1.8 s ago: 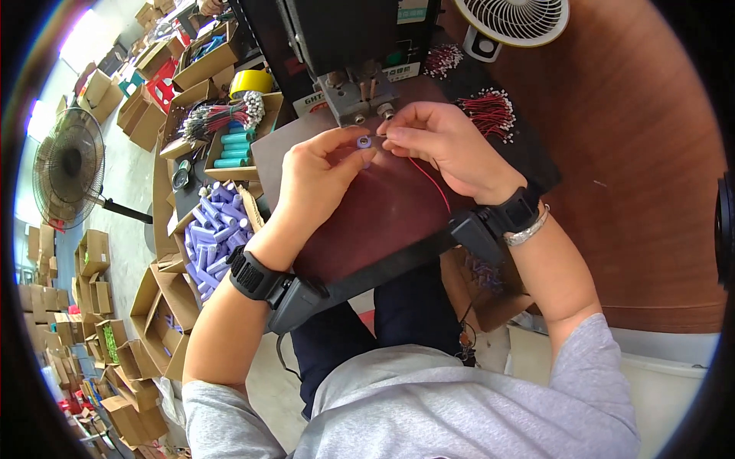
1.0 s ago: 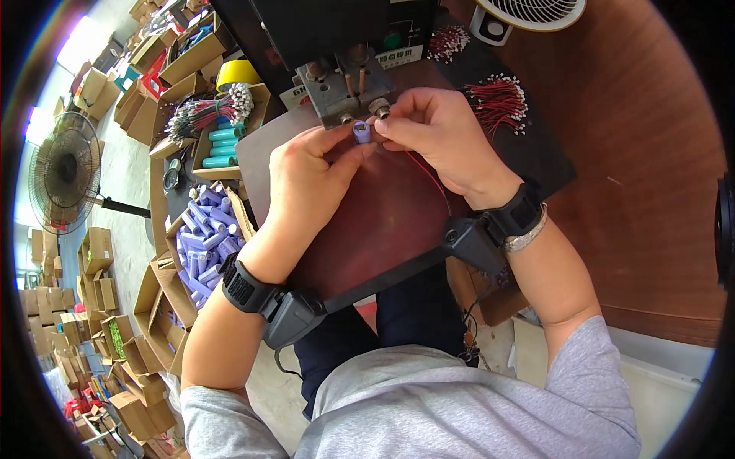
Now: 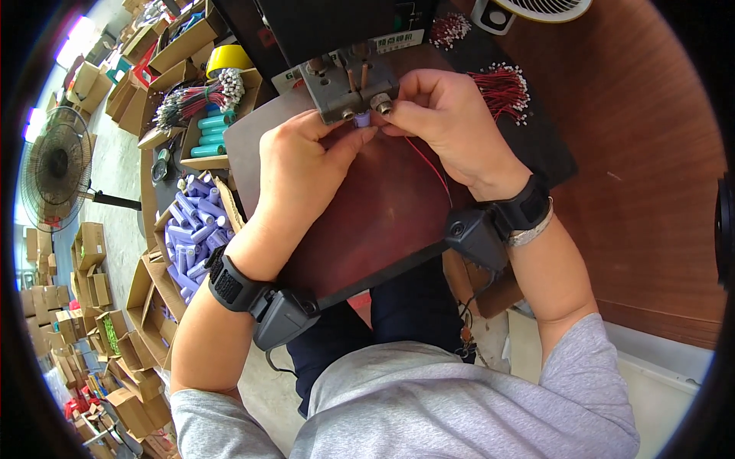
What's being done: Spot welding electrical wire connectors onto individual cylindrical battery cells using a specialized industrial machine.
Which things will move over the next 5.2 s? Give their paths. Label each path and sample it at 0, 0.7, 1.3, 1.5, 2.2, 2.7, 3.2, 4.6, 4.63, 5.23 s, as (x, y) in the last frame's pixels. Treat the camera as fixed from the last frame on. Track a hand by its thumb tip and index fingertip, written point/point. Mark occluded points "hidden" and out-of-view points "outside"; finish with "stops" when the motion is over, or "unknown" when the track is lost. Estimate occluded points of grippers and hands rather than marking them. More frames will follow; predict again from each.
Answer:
purple cylindrical battery cell: (362, 120) (363, 121) (363, 122) (360, 118) (339, 138) (329, 193) (379, 142) (356, 121) stops
red and black wire connector: (431, 164) (428, 162) (431, 164) (432, 167) (423, 152) (442, 176) (450, 137) (401, 146) stops
left hand: (365, 135)/(355, 119) (362, 135)/(355, 117) (363, 136)/(353, 121) (363, 134)/(353, 118) (347, 150)/(333, 132) (336, 163)/(349, 141) (384, 161)/(378, 138) (362, 141)/(356, 119) (362, 141)/(357, 119) (366, 142)/(364, 119)
right hand: (383, 108)/(383, 110) (385, 108)/(383, 106) (381, 109)/(380, 109) (381, 110)/(382, 110) (443, 179)/(451, 168) (439, 224)/(436, 209) (462, 159)/(462, 159) (379, 111)/(378, 112) (379, 111)/(378, 113) (384, 106)/(380, 110)

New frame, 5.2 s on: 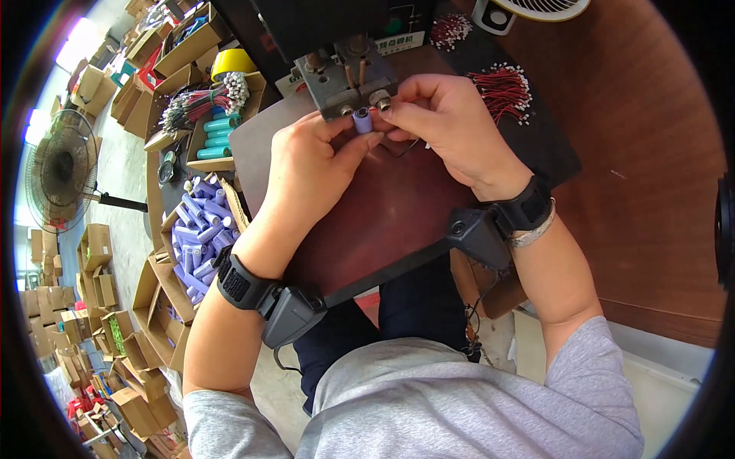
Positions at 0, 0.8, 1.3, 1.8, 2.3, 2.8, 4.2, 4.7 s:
purple cylindrical battery cell: (363, 122) (365, 126) (365, 126) (365, 123) (364, 123) (363, 122) (412, 279) (524, 274)
red and black wire connector: (402, 151) (401, 147) (403, 155) (404, 154) (402, 155) (405, 152) (469, 295) (545, 264)
left hand: (369, 143)/(367, 121) (369, 142)/(367, 124) (371, 140)/(365, 122) (374, 143)/(370, 122) (374, 144)/(370, 124) (370, 146)/(365, 125) (412, 294)/(416, 271) (364, 278)/(359, 227)
right hand: (385, 108)/(382, 111) (387, 113)/(385, 113) (390, 113)/(385, 114) (387, 109)/(384, 111) (386, 110)/(386, 115) (386, 111)/(383, 113) (493, 306)/(495, 297) (552, 267)/(554, 266)

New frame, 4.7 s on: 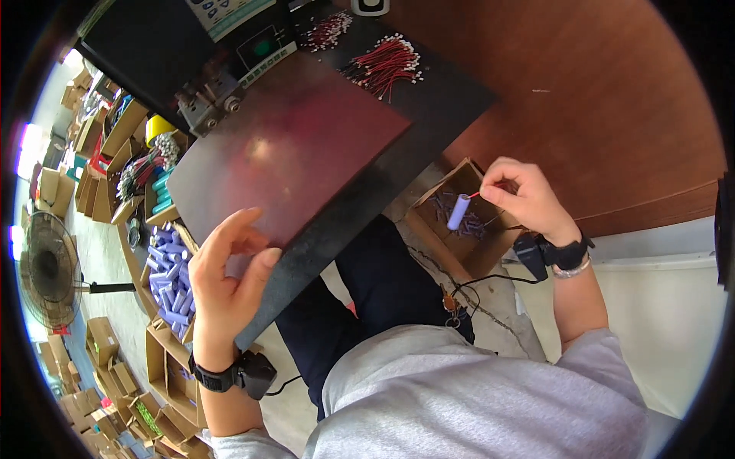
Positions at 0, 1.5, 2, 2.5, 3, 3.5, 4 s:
red and black wire connector: hidden (431, 41) (344, 109) (263, 248) (305, 201) (356, 154) (324, 149)
purple cylindrical battery cell: hidden hidden hidden hidden hidden (228, 160) (244, 149)
left hand: (278, 254)/(256, 211) (257, 251)/(250, 235) (264, 226)/(279, 207) (254, 255)/(263, 253) (189, 294)/(179, 284) (235, 169)/(231, 147) (261, 154)/(254, 139)
right hand: (483, 193)/(487, 193) (456, 40)/(460, 37) (400, 96)/(406, 86) (280, 244)/(259, 240) (302, 220)/(294, 218) (294, 116)/(294, 111) (254, 121)/(253, 125)

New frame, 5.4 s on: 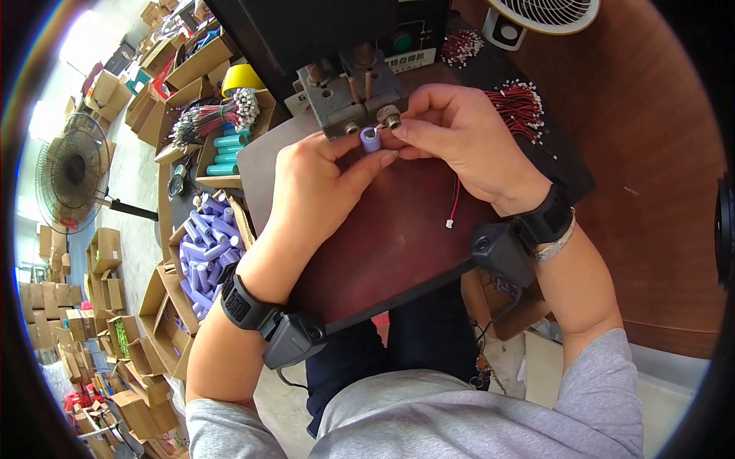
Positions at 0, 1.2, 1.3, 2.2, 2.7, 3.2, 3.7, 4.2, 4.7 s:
red and black wire connector: (456, 195) (456, 194) (456, 194) (456, 196) (455, 196) (454, 199) (454, 197) (458, 198) (460, 217)
purple cylindrical battery cell: (370, 140) (370, 139) (370, 139) (369, 139) (371, 143) (369, 144) (370, 142) (365, 138) (361, 215)
left hand: (380, 160)/(371, 142) (384, 159)/(371, 141) (382, 159)/(369, 141) (383, 159)/(370, 140) (384, 159)/(371, 142) (386, 158)/(373, 136) (385, 154)/(376, 138) (380, 160)/(366, 144) (377, 214)/(364, 178)
right hand: (398, 125)/(393, 125) (399, 128)/(396, 129) (399, 127)/(398, 129) (398, 129)/(393, 129) (399, 127)/(395, 130) (397, 130)/(393, 132) (396, 129)/(393, 132) (399, 122)/(396, 114) (462, 211)/(476, 174)

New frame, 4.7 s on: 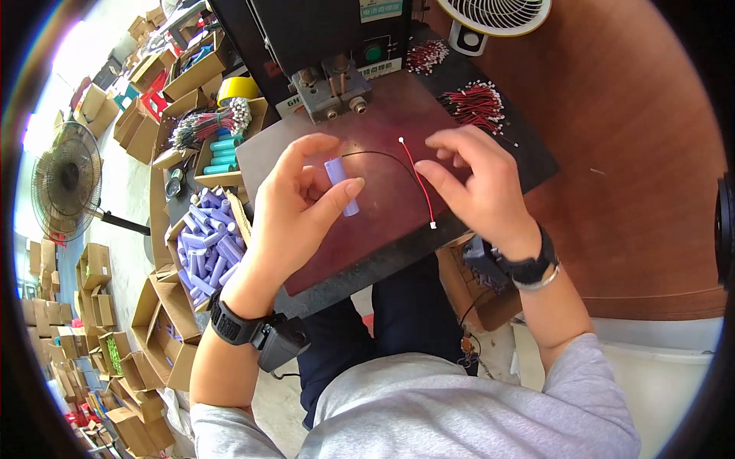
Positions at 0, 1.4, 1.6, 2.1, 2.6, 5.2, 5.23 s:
red and black wire connector: (420, 184) (387, 114) (376, 130) (368, 125) (370, 124) stops
purple cylindrical battery cell: (341, 186) (345, 141) (347, 141) (347, 136) stops
left hand: (353, 183)/(342, 158) (362, 156)/(348, 146) (362, 157)/(346, 146) (360, 152)/(348, 140) (361, 145)/(347, 139) (364, 146)/(344, 145) (364, 145)/(343, 145)
right hand: (422, 179)/(431, 149) (408, 119)/(407, 115) (395, 128)/(397, 127) (396, 121)/(397, 119) stops

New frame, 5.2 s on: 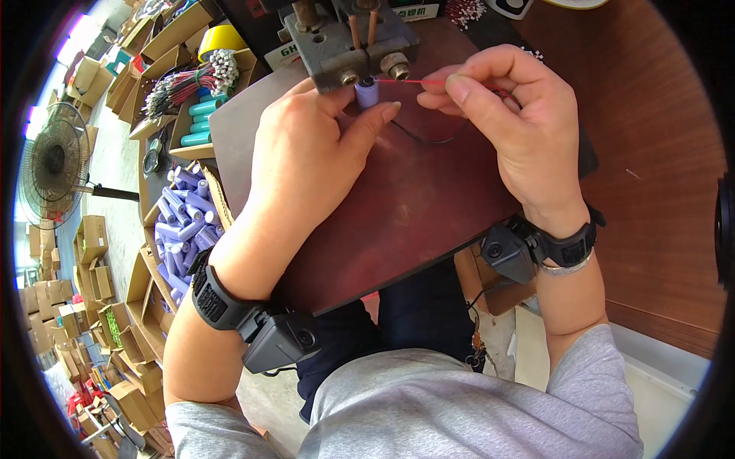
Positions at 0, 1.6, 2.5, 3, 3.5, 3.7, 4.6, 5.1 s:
red and black wire connector: (413, 81) (413, 83) (414, 83) (413, 86) (417, 86) (414, 85) (418, 101) (537, 309)
purple cylindrical battery cell: (367, 94) (366, 93) (365, 95) (361, 92) (366, 95) (366, 93) (369, 98) (491, 324)
left hand: (390, 115)/(358, 110) (389, 114)/(359, 107) (387, 114)/(366, 97) (380, 120)/(362, 107) (383, 119)/(361, 104) (383, 116)/(363, 100) (382, 119)/(360, 108) (433, 319)/(439, 282)
right hand: (455, 81)/(452, 80) (455, 80)/(450, 77) (453, 87)/(449, 81) (450, 91)/(447, 86) (453, 89)/(450, 84) (452, 88)/(449, 83) (443, 91)/(441, 91) (566, 308)/(574, 301)

